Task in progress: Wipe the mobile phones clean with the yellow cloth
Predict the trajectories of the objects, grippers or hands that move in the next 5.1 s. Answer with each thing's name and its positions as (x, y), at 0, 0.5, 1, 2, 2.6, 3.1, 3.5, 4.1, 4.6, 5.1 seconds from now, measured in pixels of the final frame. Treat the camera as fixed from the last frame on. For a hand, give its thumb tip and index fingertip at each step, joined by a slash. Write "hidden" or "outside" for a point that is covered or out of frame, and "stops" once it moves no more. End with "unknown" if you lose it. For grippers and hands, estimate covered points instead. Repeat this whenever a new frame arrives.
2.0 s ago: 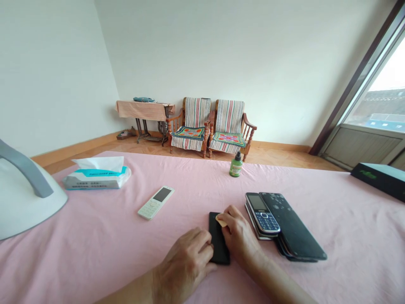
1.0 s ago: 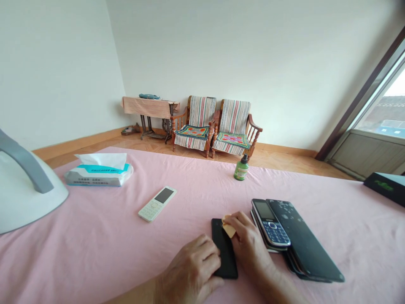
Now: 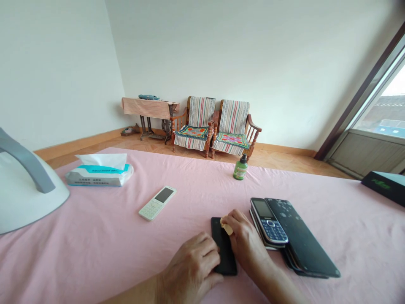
yellow cloth: (227, 227) (228, 230) (227, 226) (227, 226) (221, 225) (227, 226) (224, 224) (222, 238) (220, 235) (230, 259)
left hand: (223, 281)/(221, 273) (221, 278)/(222, 271) (222, 278)/(221, 271) (221, 278)/(221, 271) (221, 279)/(222, 270) (222, 279)/(222, 270) (222, 278)/(222, 270) (222, 279)/(223, 271) (221, 278)/(221, 271) (220, 277)/(220, 226)
right hand: (236, 232)/(221, 230) (235, 232)/(221, 231) (236, 231)/(221, 229) (236, 232)/(222, 229) (230, 225)/(216, 225) (233, 227)/(218, 225) (234, 226)/(219, 223) (225, 233)/(214, 238) (225, 233)/(213, 237) (241, 261)/(225, 269)

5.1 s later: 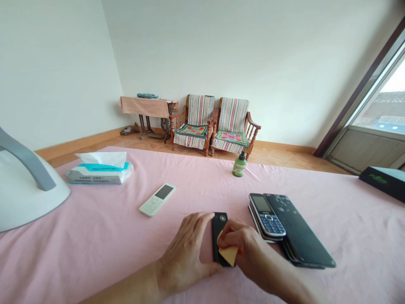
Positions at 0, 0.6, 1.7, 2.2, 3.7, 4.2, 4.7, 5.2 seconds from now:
yellow cloth: (228, 253) (229, 254) (227, 264) (229, 266) (222, 229) (221, 229) (221, 234) (216, 224)
left hand: (219, 270)/(219, 220) (219, 274)/(216, 203) (220, 274)/(217, 206) (220, 275)/(216, 207) (222, 274)/(217, 208) (220, 275)/(217, 207) (220, 274)/(215, 203) (220, 273)/(214, 200)
right hand: (238, 254)/(223, 262) (236, 252)/(220, 264) (235, 266)/(215, 277) (245, 266)/(222, 277) (231, 233)/(215, 234) (226, 227)/(215, 232) (224, 227)/(212, 232) (220, 224)/(209, 230)

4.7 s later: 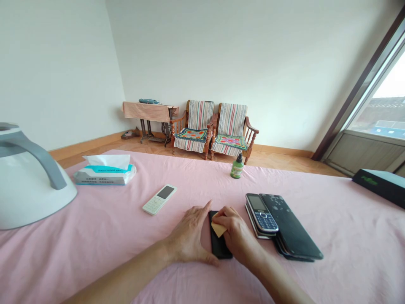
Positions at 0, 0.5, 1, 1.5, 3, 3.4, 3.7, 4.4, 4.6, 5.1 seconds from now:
yellow cloth: (218, 229) (214, 220) (214, 226) (221, 219) (217, 218) (215, 219) (216, 234) (223, 225) (225, 238) (221, 223)
left hand: (217, 265)/(213, 201) (218, 264)/(212, 198) (217, 264)/(210, 198) (218, 265)/(216, 211) (218, 263)/(216, 209) (219, 263)/(215, 206) (217, 263)/(213, 205) stops
right hand: (222, 223)/(210, 228) (218, 220)/(208, 225) (217, 222)/(207, 228) (229, 222)/(216, 222) (225, 220)/(211, 221) (220, 218)/(208, 219) (221, 229)/(213, 237) (230, 227)/(217, 227) (235, 244)/(220, 243) (226, 222)/(216, 228)

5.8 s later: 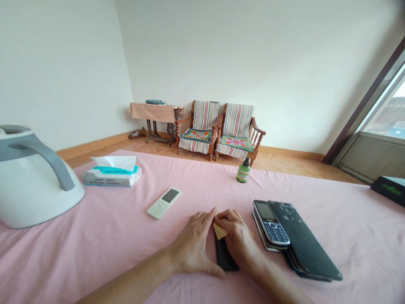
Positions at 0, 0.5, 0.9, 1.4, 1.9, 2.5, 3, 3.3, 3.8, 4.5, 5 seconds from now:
yellow cloth: (220, 231) (242, 293) (252, 258) (250, 279) (244, 274) (243, 275) (254, 245) (237, 270) (260, 276) (276, 297) (274, 296)
black keypad phone: (225, 246) (226, 242) (226, 242) (224, 242) (225, 245) (226, 245) (227, 241) (229, 241) (225, 228) (267, 210) (272, 219)
left hand: (224, 278)/(218, 209) (224, 277)/(218, 210) (226, 281)/(220, 210) (222, 280)/(219, 208) (231, 289)/(215, 204) (228, 279)/(230, 219) (219, 256)/(229, 253) (220, 255)/(229, 257) (219, 234)/(224, 227) (274, 222)/(279, 214) (278, 244)/(281, 227)
right hand: (223, 228)/(211, 231) (238, 283)/(226, 278) (255, 259)/(238, 246) (251, 281)/(238, 279) (240, 274)/(229, 265) (241, 274)/(228, 267) (258, 246)/(244, 231) (240, 265)/(225, 250) (264, 278)/(246, 261) (276, 299)/(261, 278) (271, 300)/(258, 276)

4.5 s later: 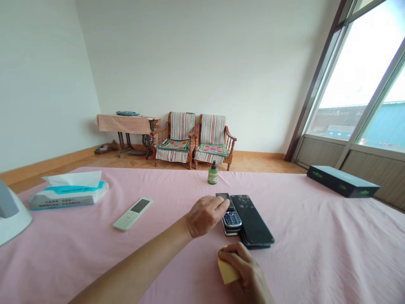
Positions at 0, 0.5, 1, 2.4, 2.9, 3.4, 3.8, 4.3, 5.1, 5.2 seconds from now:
yellow cloth: (227, 270) (227, 271) (226, 271) hidden (225, 274) (199, 230) (194, 227) (189, 232) (198, 259) (198, 256)
black keypad phone: (224, 203) (230, 211) stops
white keypad phone: (133, 214) (133, 214) (133, 214) (165, 226) (185, 242) (188, 247) (186, 244) (186, 244) (186, 250) (185, 248)
left hand: (226, 210)/(231, 204) (233, 229)/(235, 215) (237, 230)/(235, 216) (169, 229)/(169, 217) (180, 266)/(184, 208) (182, 287)/(187, 215) (185, 282)/(187, 219) (192, 279)/(188, 221) (185, 292)/(189, 228) (182, 290)/(189, 231)

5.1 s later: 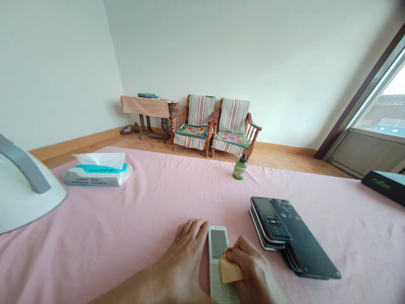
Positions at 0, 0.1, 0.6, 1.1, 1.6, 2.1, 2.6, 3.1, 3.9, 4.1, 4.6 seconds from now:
yellow cloth: (230, 270) (231, 266) (231, 249) (231, 244) (229, 237) (229, 240) (232, 259) (225, 235) (218, 237) (212, 241) (211, 240)
white keypad phone: (220, 263) (220, 261) (216, 253) (217, 256) (218, 257) (218, 257) (219, 258) (220, 257) (219, 258) (218, 261) (217, 261)
left hand: outside/(218, 230) outside/(218, 234) (214, 302)/(221, 220) outside/(221, 230) (221, 303)/(220, 236) outside/(221, 236) outside/(216, 227) outside/(214, 224) outside/(216, 229) outside/(216, 229) outside/(216, 232)
right hand: (240, 275)/(226, 271) (240, 267)/(227, 266) (236, 248)/(223, 251) (232, 243)/(221, 245) (232, 237)/(220, 239) (230, 240)/(221, 245) (232, 255)/(224, 263) (230, 232)/(220, 235) (217, 233)/(210, 240) (215, 237)/(208, 245) (214, 242)/(206, 246)

